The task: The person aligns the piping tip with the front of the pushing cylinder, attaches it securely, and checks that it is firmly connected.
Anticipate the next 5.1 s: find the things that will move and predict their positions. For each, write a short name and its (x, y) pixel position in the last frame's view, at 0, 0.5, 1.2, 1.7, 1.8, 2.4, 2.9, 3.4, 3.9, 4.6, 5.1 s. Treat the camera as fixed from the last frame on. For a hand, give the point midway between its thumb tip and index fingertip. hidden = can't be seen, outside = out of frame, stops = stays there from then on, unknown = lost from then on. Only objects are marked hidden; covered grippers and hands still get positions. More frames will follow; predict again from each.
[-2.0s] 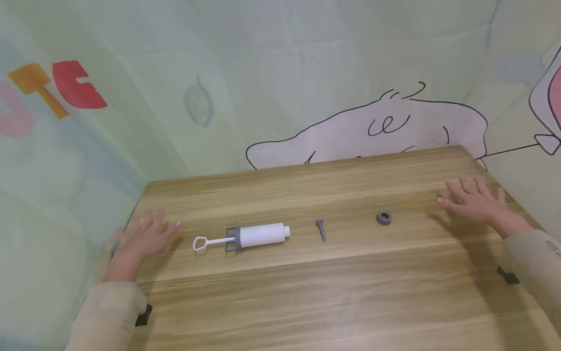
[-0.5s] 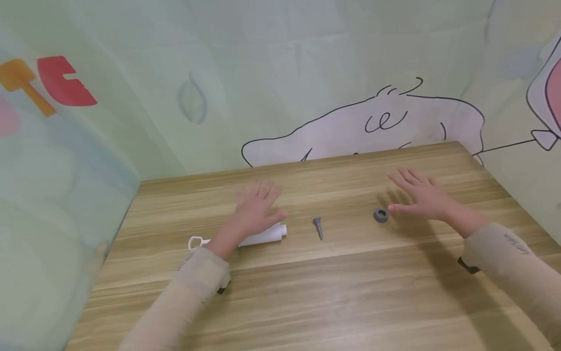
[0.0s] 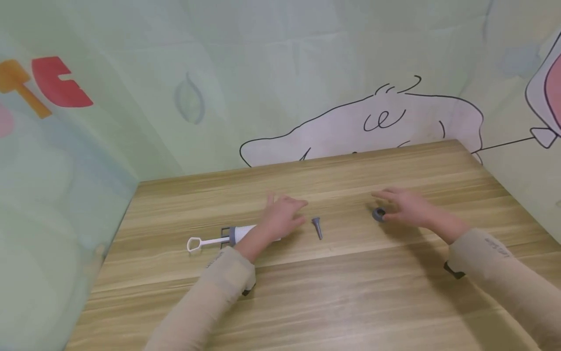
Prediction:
slender gray piping tip: (317, 228) (317, 228) (319, 228) (322, 226) (322, 226) (326, 220) (327, 209) (328, 200) (330, 198) (332, 200) (335, 201)
gray coupling ring: (380, 214) (380, 214) (379, 213) (379, 214) (379, 214) (378, 213) (379, 201) (373, 195) (363, 195) (347, 200) (340, 202)
left hand: (296, 210) (304, 215) (307, 217) (305, 222) (305, 222) (309, 216) (309, 207) (308, 200) (309, 199) (312, 201) (317, 203)
right hand: (366, 204) (363, 210) (363, 214) (364, 214) (364, 214) (365, 211) (366, 201) (359, 196) (350, 196) (335, 201) (328, 203)

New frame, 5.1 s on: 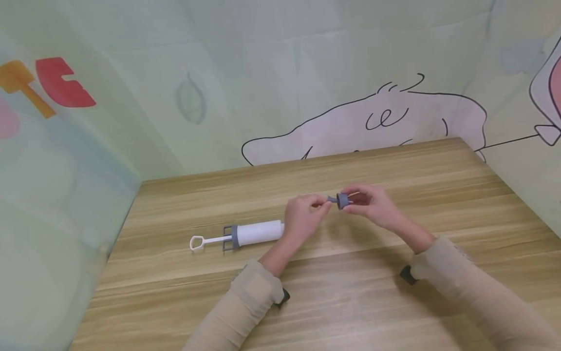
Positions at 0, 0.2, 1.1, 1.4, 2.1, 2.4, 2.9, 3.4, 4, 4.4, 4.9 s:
white piping cylinder with plunger: (254, 233) (254, 233) (254, 233) (254, 233) (254, 233) (254, 233) (254, 233) (254, 233) (256, 232) (257, 234) (266, 227)
slender gray piping tip: (337, 200) (342, 201) (349, 203) (349, 202) (350, 202) stops
left hand: (319, 202) (323, 203) (326, 209) (326, 210) (321, 210) (305, 206) (281, 212) (258, 222) (254, 231) (255, 233) (262, 228)

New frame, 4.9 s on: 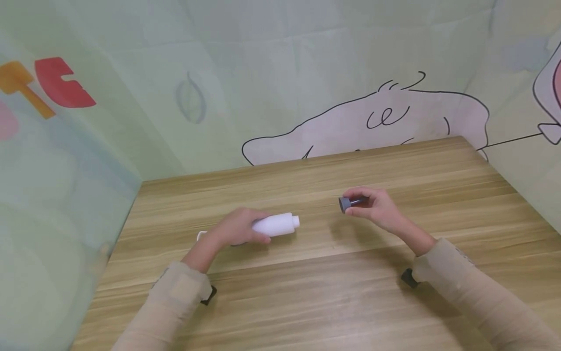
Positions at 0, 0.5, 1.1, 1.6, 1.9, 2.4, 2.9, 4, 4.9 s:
white piping cylinder with plunger: (266, 227) (279, 224) (292, 222) (295, 220) (296, 219) stops
slender gray piping tip: (355, 202) (351, 203) (344, 207) stops
gray coupling ring: (345, 204) (340, 205) (333, 208) stops
left hand: (263, 228) (276, 224) (289, 222) (292, 221) (292, 220) stops
right hand: (332, 204) (328, 206) (322, 209) stops

